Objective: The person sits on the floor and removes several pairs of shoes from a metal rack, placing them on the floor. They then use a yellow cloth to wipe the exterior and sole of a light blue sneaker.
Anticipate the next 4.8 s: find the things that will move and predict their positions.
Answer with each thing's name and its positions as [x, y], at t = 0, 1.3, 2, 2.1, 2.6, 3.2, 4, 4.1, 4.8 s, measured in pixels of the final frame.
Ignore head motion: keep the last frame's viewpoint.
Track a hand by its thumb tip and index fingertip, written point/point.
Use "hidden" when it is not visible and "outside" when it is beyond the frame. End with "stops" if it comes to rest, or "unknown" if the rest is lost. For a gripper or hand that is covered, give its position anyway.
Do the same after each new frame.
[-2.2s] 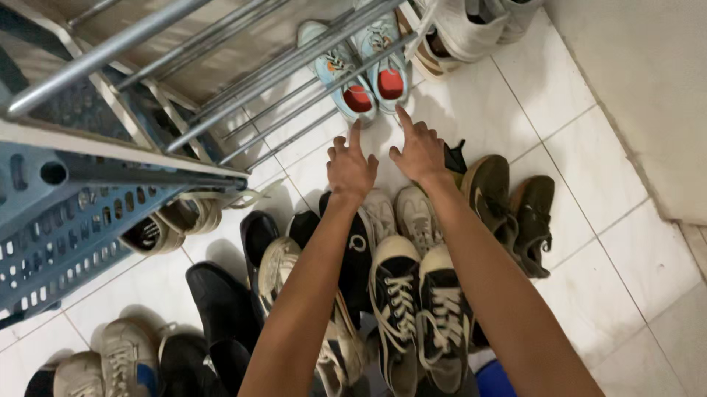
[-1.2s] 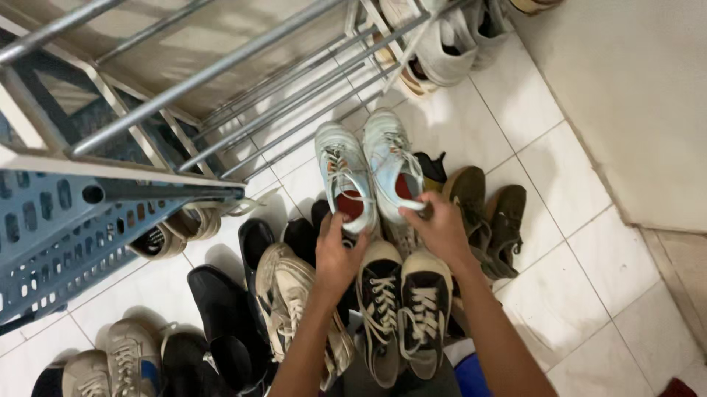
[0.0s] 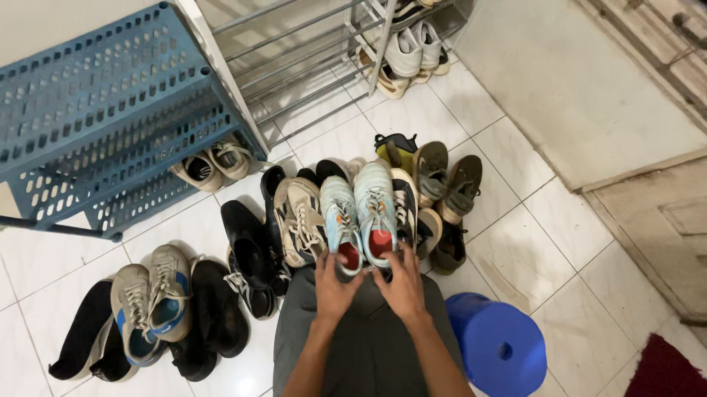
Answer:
yellow and gray cloth: [395, 151] [387, 142] [387, 131] [391, 137] [374, 189] [349, 269] [314, 252] [314, 254] [306, 240]
small brown shoe brush: hidden [384, 151] [391, 137] [397, 139] [368, 196] [326, 252] [309, 248] [308, 249] [360, 217]
left hand: [365, 272]/[344, 259] [387, 149]/[375, 141] [394, 139]/[366, 113] [396, 135]/[366, 116] [370, 192]/[362, 172] [329, 261]/[317, 251] [317, 258]/[292, 235] [317, 256]/[291, 234] [296, 232]/[282, 225]
right hand: [374, 271]/[383, 255] [390, 153]/[398, 143] [382, 131]/[391, 124] [388, 134]/[390, 123] [383, 190]/[380, 175] [348, 258]/[353, 240] [299, 252]/[307, 218] [302, 256]/[306, 226] [347, 223]/[348, 206]

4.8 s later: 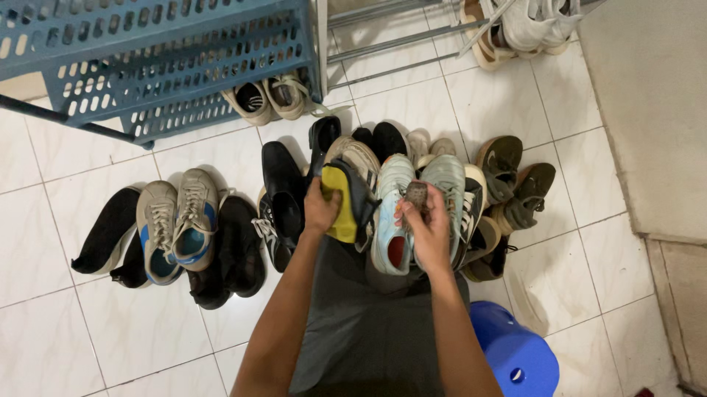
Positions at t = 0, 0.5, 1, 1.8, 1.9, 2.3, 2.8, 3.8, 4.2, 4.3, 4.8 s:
light blue sneaker with red insole: [444, 193] [444, 193] [444, 193] [436, 213] [430, 210] [421, 195] [468, 173] [527, 69] [426, 117] [414, 149] [226, 207]
yellow and gray cloth: [347, 202] [339, 189] [339, 189] [324, 196] [327, 198] [314, 196] [372, 176] [451, 129] [486, 159] [476, 180] [295, 210]
small brown shoe brush: [415, 198] [375, 210] [363, 199] [275, 96] stops
left hand: [338, 190]/[326, 178] [367, 228]/[366, 210] [371, 205]/[351, 195] [321, 203]/[311, 193] [328, 206]/[309, 199] [323, 201]/[324, 187] [387, 193]/[384, 182] [439, 116]/[401, 98] [432, 165]/[398, 120] [413, 193]/[383, 141] [263, 241]/[218, 205]
right hand: [406, 205]/[412, 186] [380, 220]/[388, 194] [443, 234]/[472, 224] [440, 251]/[442, 239] [436, 249]/[441, 232] [430, 237]/[434, 219] [487, 225]/[484, 205] [539, 116]/[527, 95] [487, 140]/[464, 110] [473, 141]/[455, 102] [308, 161]/[297, 150]

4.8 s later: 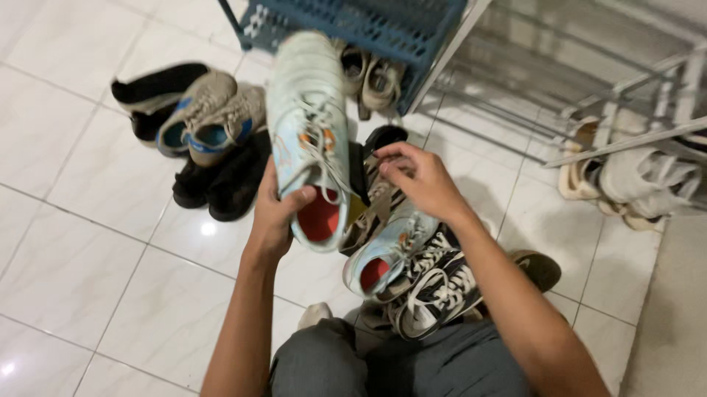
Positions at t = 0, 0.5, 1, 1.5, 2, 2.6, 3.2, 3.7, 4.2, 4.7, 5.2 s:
light blue sneaker with red insole: [310, 141] [294, 144] [292, 137] [275, 155] [326, 187] [443, 245] [418, 257] [436, 240] [441, 266] [444, 262] [425, 228]
yellow and gray cloth: [356, 187] [332, 171] [331, 165] [323, 183] [381, 237] [501, 291] [518, 279] outside [477, 295] [576, 314] [432, 364]
small brown shoe brush: [363, 110] [361, 120] [364, 134] [369, 155] hidden hidden hidden hidden hidden hidden hidden
left hand: [309, 192]/[293, 144] [296, 169]/[288, 148] [291, 163]/[288, 143] [273, 190]/[277, 162] [306, 252]/[316, 193] [426, 327]/[414, 250] [399, 275]/[416, 264] [409, 276]/[412, 235] [423, 286]/[422, 229] [423, 292]/[425, 240] [401, 263]/[400, 219]
right hand: [384, 168]/[380, 156] [361, 144]/[360, 127] [358, 133]/[359, 133] [368, 182]/[371, 180] [378, 249]/[377, 215] [516, 292]/[506, 273] [514, 326]/[530, 296] outside/[472, 390] [458, 332]/[464, 301] [572, 335]/[570, 315] [447, 377]/[433, 356]

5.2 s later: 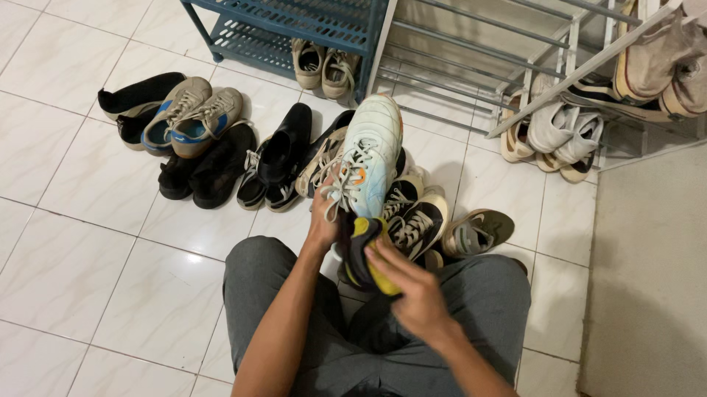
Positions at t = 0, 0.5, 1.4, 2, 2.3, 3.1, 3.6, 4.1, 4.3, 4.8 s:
light blue sneaker with red insole: [367, 168] [373, 180] [379, 174] [398, 184] [387, 174] [392, 211] [374, 199] [385, 235] [375, 243] [393, 222]
yellow and gray cloth: [371, 256] [400, 178] [395, 206] [479, 167] [400, 193] [443, 180] [422, 277] [409, 149] [389, 194] [521, 153]
left hand: [343, 187]/[345, 162] [347, 189]/[359, 169] [363, 198]/[342, 151] [377, 207]/[366, 148] [368, 203]/[350, 148] [375, 189]/[370, 168] [348, 171]/[382, 177] [374, 190]/[390, 191] [359, 192]/[381, 188] [369, 180]/[401, 187]
right hand: [391, 276]/[371, 248] [405, 220]/[404, 173] [398, 240]/[390, 206] [484, 184]/[485, 179] [393, 235]/[401, 190] [427, 207]/[422, 198] [438, 294]/[431, 267] [422, 193]/[432, 142] [404, 229]/[384, 184] [507, 177]/[509, 165]

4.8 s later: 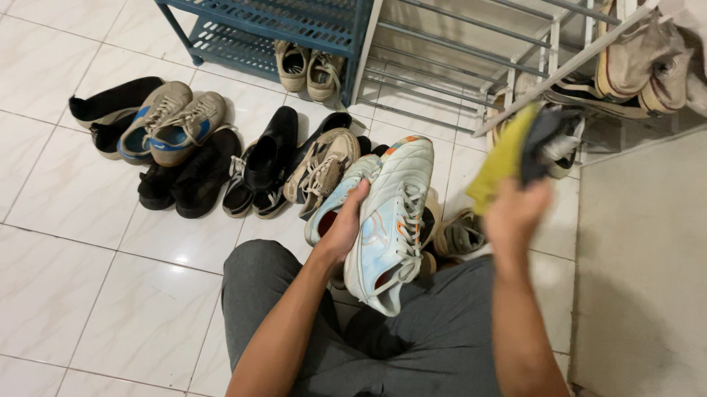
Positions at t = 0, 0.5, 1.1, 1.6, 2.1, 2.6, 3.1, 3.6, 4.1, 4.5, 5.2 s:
light blue sneaker with red insole: [390, 224] [378, 187] [378, 211] [345, 187] [350, 195] [333, 161] [333, 185] [348, 177] [337, 171] [385, 200] [379, 172]
yellow and gray cloth: [517, 152] [389, 253] [479, 158] [380, 245] [459, 233] [373, 210] [403, 265] [416, 200] [368, 239] [397, 195] [381, 240]
left hand: [365, 182]/[396, 188] [347, 169]/[372, 170] [357, 178]/[374, 178] [322, 172]/[327, 167] [320, 165]/[345, 163] [329, 168]/[335, 156] [281, 165]/[322, 152] [310, 167]/[346, 155] [324, 174]/[347, 172] [367, 195]/[379, 199] [354, 190]/[372, 188]
right hand: [503, 177]/[505, 165] [384, 283]/[365, 243] [485, 193]/[491, 186] [387, 274]/[366, 241] [468, 239]/[467, 215] [375, 240]/[356, 202] [418, 267]/[412, 237] [407, 235]/[417, 210] [382, 275]/[376, 234] [422, 241]/[412, 181] [407, 272]/[389, 229]

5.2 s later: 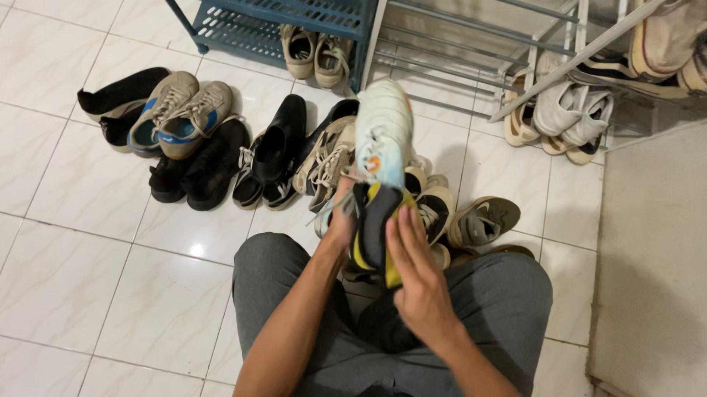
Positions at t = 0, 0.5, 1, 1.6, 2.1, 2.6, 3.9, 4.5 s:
light blue sneaker with red insole: [381, 160] [402, 208] [403, 197] [405, 204] [408, 213] [407, 234] [387, 210] [354, 137]
yellow and gray cloth: [382, 232] [435, 144] [418, 252] [420, 242] [482, 229] [406, 161] [385, 143] [449, 174]
left hand: [355, 179]/[374, 177] [386, 198]/[389, 174] [367, 182]/[395, 170] [377, 191]/[400, 188] [411, 227]/[396, 197] [408, 218]/[397, 200] [377, 185]/[390, 178] [374, 160]/[328, 118]
right hand: [410, 263]/[389, 220] [459, 194]/[444, 127] [443, 301]/[434, 248] [434, 294]/[434, 240] [483, 253]/[486, 230] [435, 204]/[419, 157] [425, 190]/[393, 137] [477, 162]/[482, 155]

